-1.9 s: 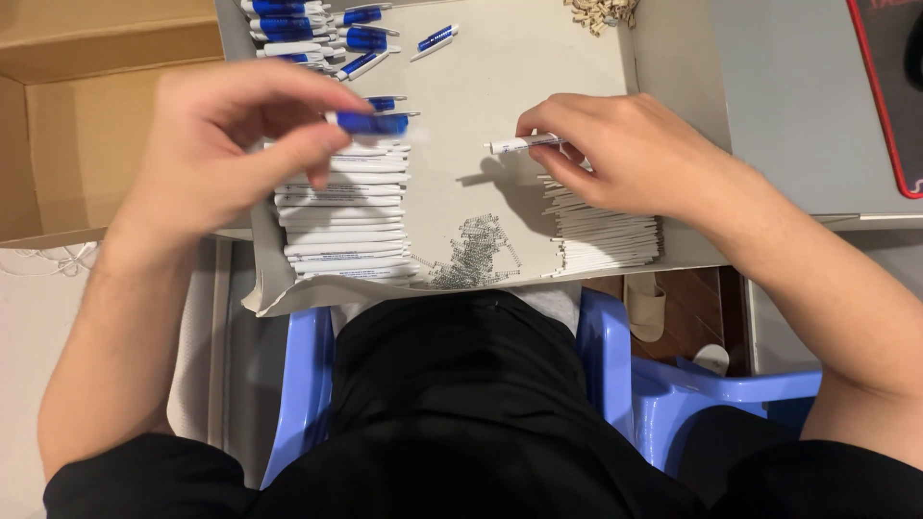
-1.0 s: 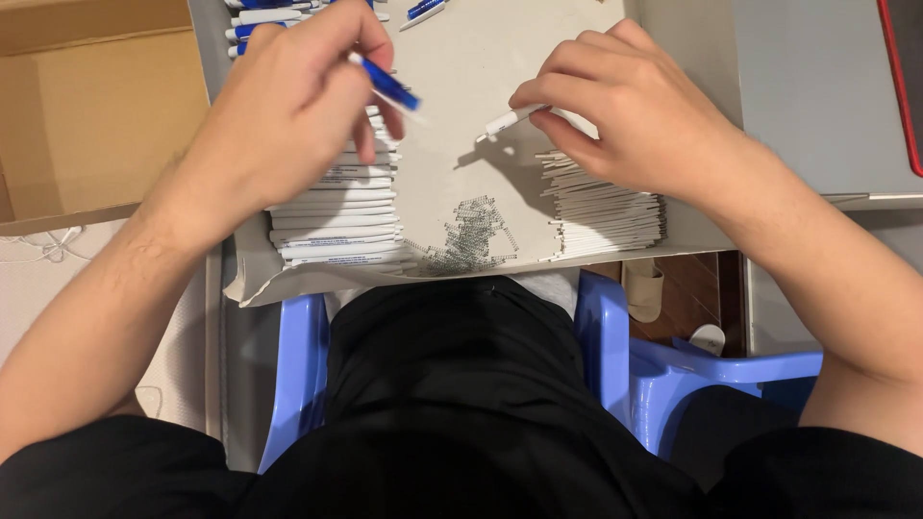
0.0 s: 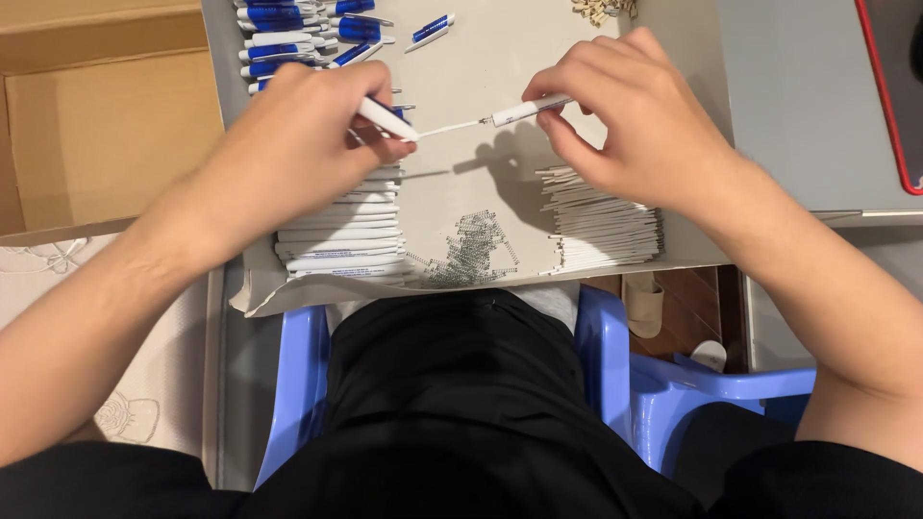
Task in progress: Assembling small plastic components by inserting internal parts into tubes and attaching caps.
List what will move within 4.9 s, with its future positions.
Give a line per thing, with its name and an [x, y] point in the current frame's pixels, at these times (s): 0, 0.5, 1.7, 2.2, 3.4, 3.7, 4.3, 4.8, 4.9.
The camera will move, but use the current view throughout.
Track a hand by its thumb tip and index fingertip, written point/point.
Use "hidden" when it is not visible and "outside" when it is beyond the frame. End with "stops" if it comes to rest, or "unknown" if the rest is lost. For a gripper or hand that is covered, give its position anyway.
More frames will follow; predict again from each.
blue pen cap with white clip: [385, 117] [376, 99] [484, 175] [487, 165] [445, 145] [429, 132] [327, 91] [221, 56] [236, 81]
white pen barrel: [531, 108] [533, 103] [549, 124] [546, 112] [589, 155] [577, 160] [540, 108] [327, 169] hidden
thin white ink refill: [448, 128] [445, 84] [484, 191] [495, 172] [560, 152] hidden hidden hidden hidden
left hand: [405, 149]/[373, 146] [406, 127]/[367, 120] [422, 175]/[436, 192] [443, 165]/[439, 182] [442, 174]/[450, 142] [411, 154]/[445, 144] [323, 118]/[332, 133] [211, 89]/[227, 100] [224, 108]/[232, 94]
right hand: [545, 113]/[535, 102] [546, 107]/[537, 99] [559, 129]/[555, 121] [547, 124]/[544, 108] [649, 149]/[618, 154] [621, 154]/[593, 162] [581, 118]/[542, 92] [364, 176]/[352, 157] [347, 197]/[330, 186]

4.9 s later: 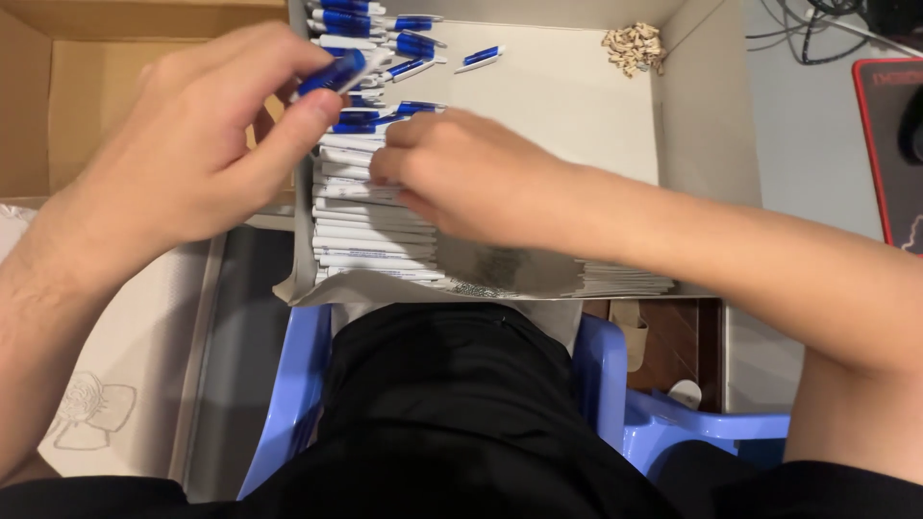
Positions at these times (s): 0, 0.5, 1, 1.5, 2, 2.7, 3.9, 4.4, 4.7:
blue pen cap with white clip: [337, 74] [363, 105] [433, 107] [524, 96] [520, 104] [356, 9] hidden hidden hidden
left hand: [325, 98]/[326, 85] [347, 116]/[366, 86] [413, 95]/[416, 89] [522, 97]/[551, 55] [539, 72]/[545, 76] [330, 12]/[343, 8] unknown
right hand: [401, 197]/[385, 184] [383, 210]/[366, 220] [486, 76]/[448, 116] [521, 119]/[497, 135] [515, 131]/[487, 131] [542, 77]/[550, 88] [653, 105]/[643, 111] [636, 134]/[643, 131] [636, 138]/[635, 129]

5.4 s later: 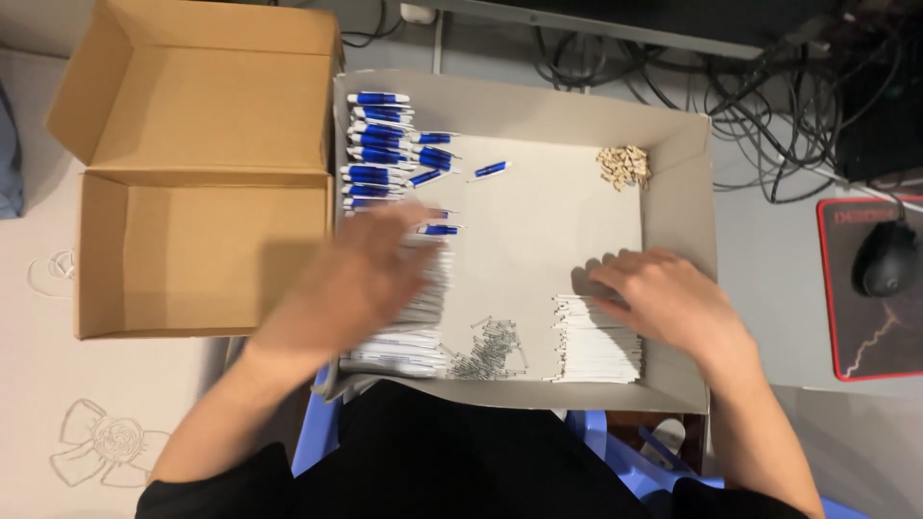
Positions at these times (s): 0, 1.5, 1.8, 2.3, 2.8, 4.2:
left hand: [424, 271]/[430, 247] [419, 312]/[429, 282] [419, 305]/[431, 281] [405, 275]/[403, 284] [395, 264]/[408, 281] [480, 311]/[492, 314]
right hand: [595, 304]/[589, 276] [605, 294]/[611, 298] [605, 292]/[611, 294] [604, 295]/[608, 292] [604, 280]/[601, 266] [605, 370]/[603, 370]

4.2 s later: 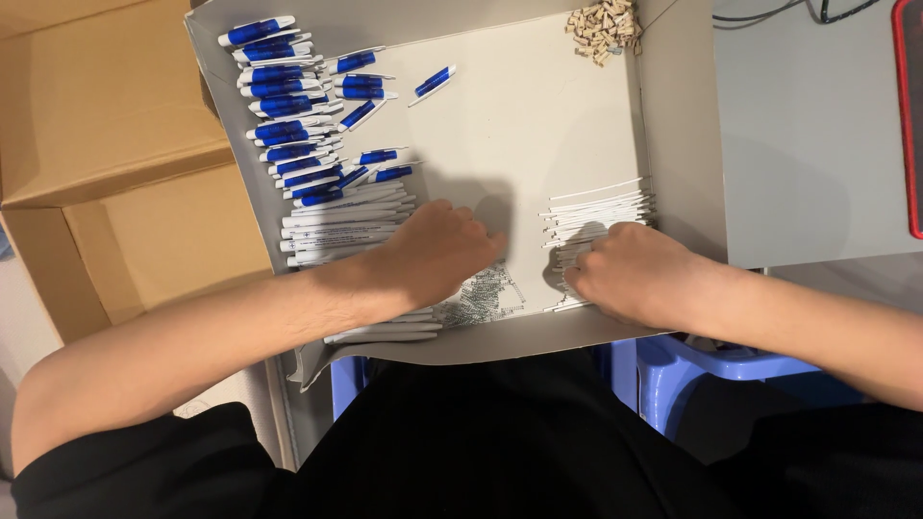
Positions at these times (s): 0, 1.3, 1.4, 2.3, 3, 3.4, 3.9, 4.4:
thin white ink refill: hidden [577, 270] [576, 270] [569, 196] [551, 225] [557, 220] [529, 228] [514, 216]
small metal spring: hidden hidden hidden [432, 209] [418, 235] [421, 225] [451, 232] [469, 224]
left hand: [457, 255]/[472, 254] [448, 258]/[469, 253] [450, 258]/[470, 251] [403, 220]/[407, 218] [390, 240]/[398, 242] [392, 233]/[395, 232] [425, 241]/[427, 245] [450, 246]/[453, 235]
right hand: [611, 287]/[609, 287] [603, 278]/[612, 281] [597, 275]/[609, 278] [609, 217]/[621, 207] [592, 241]/[605, 240] [597, 241]/[609, 236] [552, 245]/[550, 229] [550, 217]/[528, 211]

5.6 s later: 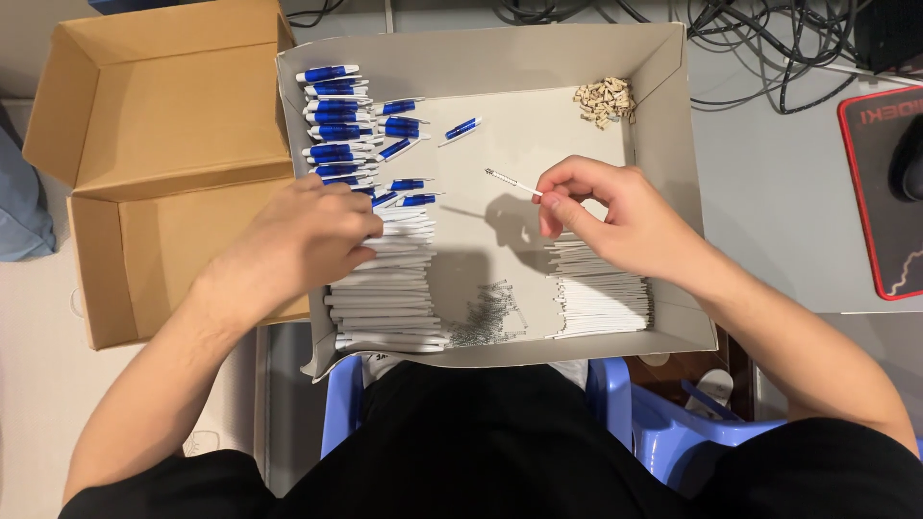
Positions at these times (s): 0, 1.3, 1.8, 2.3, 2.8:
thin white ink refill: [525, 187] [544, 197] [538, 184] hidden hidden
small metal spring: [499, 176] [499, 194] hidden hidden hidden
white pen barrel: hidden [415, 187] [460, 212] [440, 199] [392, 182]
left hand: [367, 258]/[356, 249] [409, 201]/[402, 185] [453, 233]/[473, 208] [430, 219]/[449, 206] [385, 204]/[385, 206]
right hand: [554, 200]/[535, 203] [546, 203]/[540, 203] [535, 198]/[511, 180] [562, 147]/[538, 114] [601, 117]/[605, 119]

